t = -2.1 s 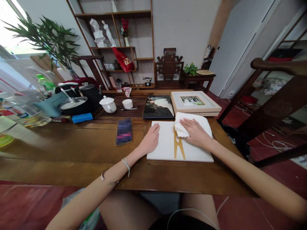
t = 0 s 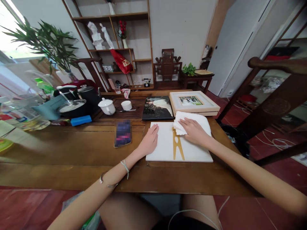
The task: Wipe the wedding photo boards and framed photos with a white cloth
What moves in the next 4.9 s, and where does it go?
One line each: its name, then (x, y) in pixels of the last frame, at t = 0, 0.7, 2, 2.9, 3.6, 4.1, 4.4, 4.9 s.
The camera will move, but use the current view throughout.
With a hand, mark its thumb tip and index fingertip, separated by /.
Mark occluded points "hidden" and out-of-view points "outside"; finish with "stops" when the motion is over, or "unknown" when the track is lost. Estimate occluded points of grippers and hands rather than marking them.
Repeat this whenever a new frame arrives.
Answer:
white cloth: (192, 125) (202, 150) (189, 150) (184, 139) (178, 134) (176, 146) (179, 148) (176, 137)
right hand: (188, 133)/(179, 122) (199, 165)/(183, 148) (184, 166)/(171, 148) (178, 153)/(168, 137) (170, 146)/(164, 134) (170, 163)/(160, 145) (174, 165)/(163, 148) (169, 150)/(164, 137)

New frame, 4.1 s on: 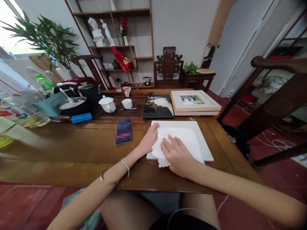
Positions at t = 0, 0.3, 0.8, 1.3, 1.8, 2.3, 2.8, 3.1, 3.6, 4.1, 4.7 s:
white cloth: (177, 144) (180, 147) (177, 136) (180, 156) (178, 140) (179, 146) (180, 141) (179, 136) (183, 158) (179, 137) (182, 155)
right hand: (170, 161)/(161, 144) (175, 164)/(164, 147) (170, 149)/(165, 135) (170, 177)/(161, 154) (171, 153)/(164, 140) (171, 163)/(162, 146) (174, 154)/(165, 141) (173, 149)/(166, 136) (173, 180)/(163, 156) (174, 150)/(166, 138) (174, 170)/(163, 153)

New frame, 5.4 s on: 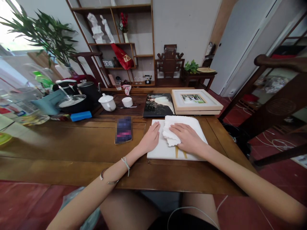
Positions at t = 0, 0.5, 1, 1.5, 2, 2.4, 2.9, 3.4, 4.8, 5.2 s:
white cloth: (184, 131) (192, 166) (190, 128) (199, 143) (177, 125) (187, 152) (210, 134) stops
white wedding photo board with gold stand: (179, 139) (180, 139) (179, 139) (179, 139) (178, 139) (178, 138) (180, 139) (185, 143) (156, 126) (147, 135)
left hand: (159, 132)/(162, 125) (159, 132)/(161, 125) (159, 132)/(161, 125) (159, 132)/(161, 125) (154, 128)/(157, 121) (151, 123)/(152, 120) (154, 127)/(153, 123) (155, 134)/(154, 129) (154, 139)/(155, 131) (145, 151)/(144, 139)
right hand: (180, 141)/(170, 130) (184, 185)/(173, 169) (186, 136)/(177, 128) (199, 154)/(185, 146) (170, 133)/(166, 128) (188, 169)/(170, 159) (206, 147)/(193, 131) (205, 147)/(197, 133) (172, 118)/(170, 122) (167, 104)/(168, 103)

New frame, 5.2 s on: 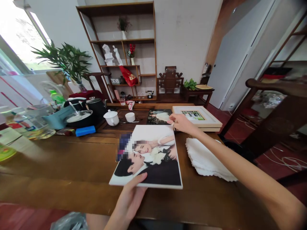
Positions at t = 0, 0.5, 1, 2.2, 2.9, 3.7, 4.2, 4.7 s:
white cloth: (212, 158) (212, 158) (212, 158) (212, 158) (212, 158) (210, 156) (208, 144) (195, 145)
white wedding photo board with gold stand: (150, 155) (133, 158) (133, 128) (159, 116) (161, 120) stops
dark wedding photo board: (160, 118) (160, 118) (164, 124) (161, 169) (161, 170) (164, 168) (161, 174) (159, 175)
left hand: (147, 172)/(146, 158) (126, 175)/(123, 158) (125, 137)/(125, 127) (159, 118)/(158, 115) (163, 124)/(159, 122) (161, 182)/(158, 163) (142, 216)/(151, 176) (130, 195)/(120, 174)
right hand: (168, 122)/(169, 121) (163, 135)/(160, 126) (158, 141)/(159, 136) (160, 196)/(158, 183) (159, 200)/(159, 183) (209, 180)/(199, 153) (218, 160)/(208, 145) (207, 157)/(193, 145)

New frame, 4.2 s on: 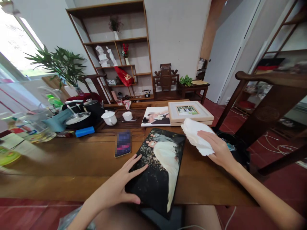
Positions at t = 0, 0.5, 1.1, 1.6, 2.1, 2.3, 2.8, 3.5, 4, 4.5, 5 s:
white cloth: (199, 135) (188, 138) (200, 138) (202, 142) (200, 143) (199, 143) (200, 143) (199, 141) (200, 141) (194, 133) (194, 134)
dark wedding photo board: (157, 165) (156, 167) (163, 159) (174, 147) (173, 147) (173, 148) (177, 146) stops
left hand: (140, 201)/(147, 166) (128, 183)/(118, 167) (144, 170)/(135, 154) (151, 145)/(152, 134) (152, 143)/(151, 136) (151, 144)/(149, 136) (149, 142)/(151, 137) (155, 145)/(155, 137) (156, 145)/(156, 136) (158, 146)/(156, 138) (161, 151)/(157, 139)
right hand: (208, 148)/(197, 135) (198, 147)/(185, 137) (202, 151)/(196, 137) (209, 153)/(194, 139) (205, 153)/(191, 142) (205, 154)/(191, 142) (205, 154)/(191, 142) (205, 153)/(190, 142) (205, 152)/(191, 140) (193, 141)/(183, 132) (193, 145)/(182, 135)

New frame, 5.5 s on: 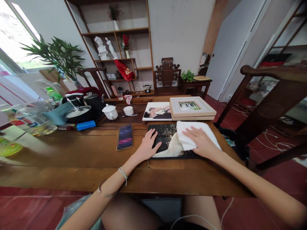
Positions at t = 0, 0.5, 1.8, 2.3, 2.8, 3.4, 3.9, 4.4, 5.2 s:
white cloth: (197, 135) (198, 137) (201, 148) (194, 131) (188, 138) (184, 146) (179, 130) (168, 153) (159, 126)
left hand: (160, 143)/(159, 133) (155, 137)/(158, 132) (155, 137)/(158, 132) (154, 137)/(158, 132) (154, 137)/(158, 132) (154, 137)/(158, 132) (153, 137)/(158, 132) (154, 139)/(158, 133) (151, 137)/(158, 134)
right hand: (196, 147)/(183, 133) (198, 150)/(184, 137) (199, 162)/(184, 145) (190, 142)/(181, 131) (184, 150)/(175, 137) (179, 161)/(169, 146) (171, 140)/(167, 131) (156, 168)/(154, 148) (148, 127)/(152, 125)

